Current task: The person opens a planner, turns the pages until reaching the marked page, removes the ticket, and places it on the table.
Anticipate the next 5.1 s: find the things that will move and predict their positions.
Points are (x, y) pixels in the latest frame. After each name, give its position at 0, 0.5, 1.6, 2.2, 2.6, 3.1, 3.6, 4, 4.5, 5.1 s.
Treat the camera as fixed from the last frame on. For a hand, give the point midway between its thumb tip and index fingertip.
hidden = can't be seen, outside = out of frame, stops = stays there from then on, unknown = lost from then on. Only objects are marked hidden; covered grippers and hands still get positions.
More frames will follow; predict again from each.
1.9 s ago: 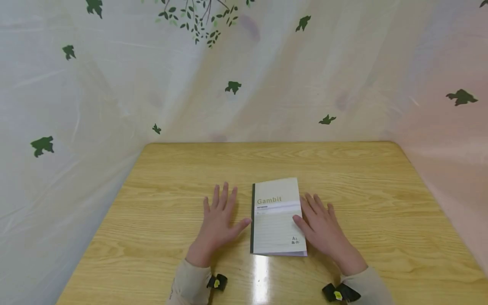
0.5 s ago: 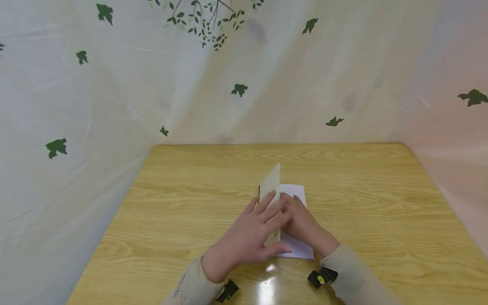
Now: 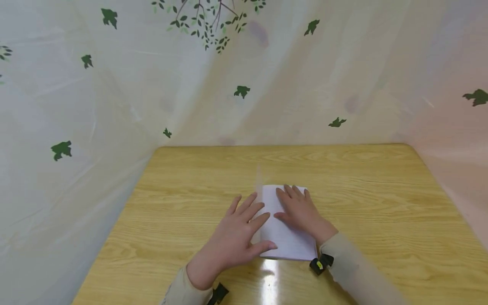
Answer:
cream planner notebook with lined pages: (278, 223) (267, 220) (263, 221) stops
left hand: (274, 230) (244, 219) (244, 225) (243, 217) (244, 214) (247, 217) (232, 209) (232, 215) (234, 220) (245, 231)
right hand: (277, 201) (284, 198) (286, 190) (281, 196) (272, 201) (252, 208) (247, 223) (251, 228) (276, 217) (291, 197)

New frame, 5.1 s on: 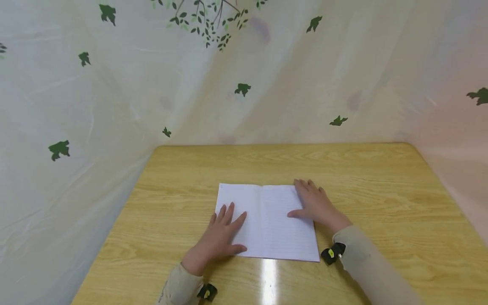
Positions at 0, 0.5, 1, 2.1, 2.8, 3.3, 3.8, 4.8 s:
right hand: (292, 197) (293, 197) (296, 187) (259, 221) (255, 225) (259, 229) (281, 214) (295, 193)

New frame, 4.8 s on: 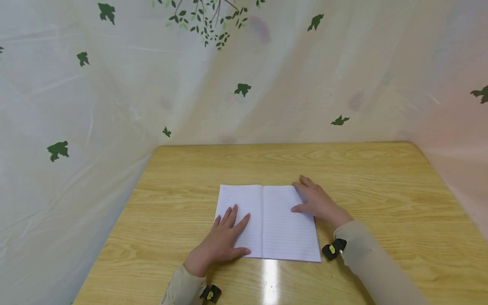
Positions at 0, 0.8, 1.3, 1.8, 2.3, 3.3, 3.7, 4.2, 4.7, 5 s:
right hand: (293, 196) (294, 194) (295, 194) (294, 189) (296, 190) (261, 227) (256, 231) (254, 236) (257, 237) (259, 233)

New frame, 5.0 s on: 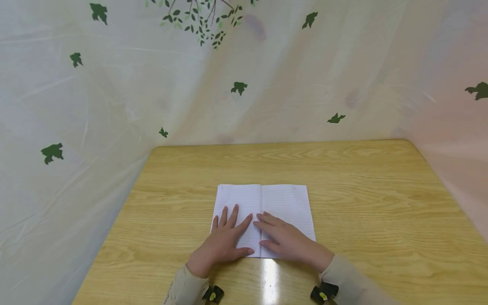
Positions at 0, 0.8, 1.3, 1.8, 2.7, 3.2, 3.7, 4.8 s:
right hand: (258, 232) (287, 197) (291, 192) (291, 191) (286, 189) (272, 210) (264, 223) (259, 235)

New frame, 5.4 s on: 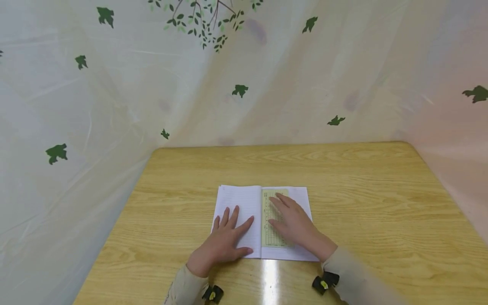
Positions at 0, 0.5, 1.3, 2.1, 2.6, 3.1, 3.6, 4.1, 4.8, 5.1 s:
pale yellow printed ticket: (275, 218) (277, 218) (280, 215) (291, 213) (310, 215) (339, 226) stops
right hand: (271, 209) (285, 192) (288, 201) (297, 196) (317, 199) (346, 213) (347, 210) stops

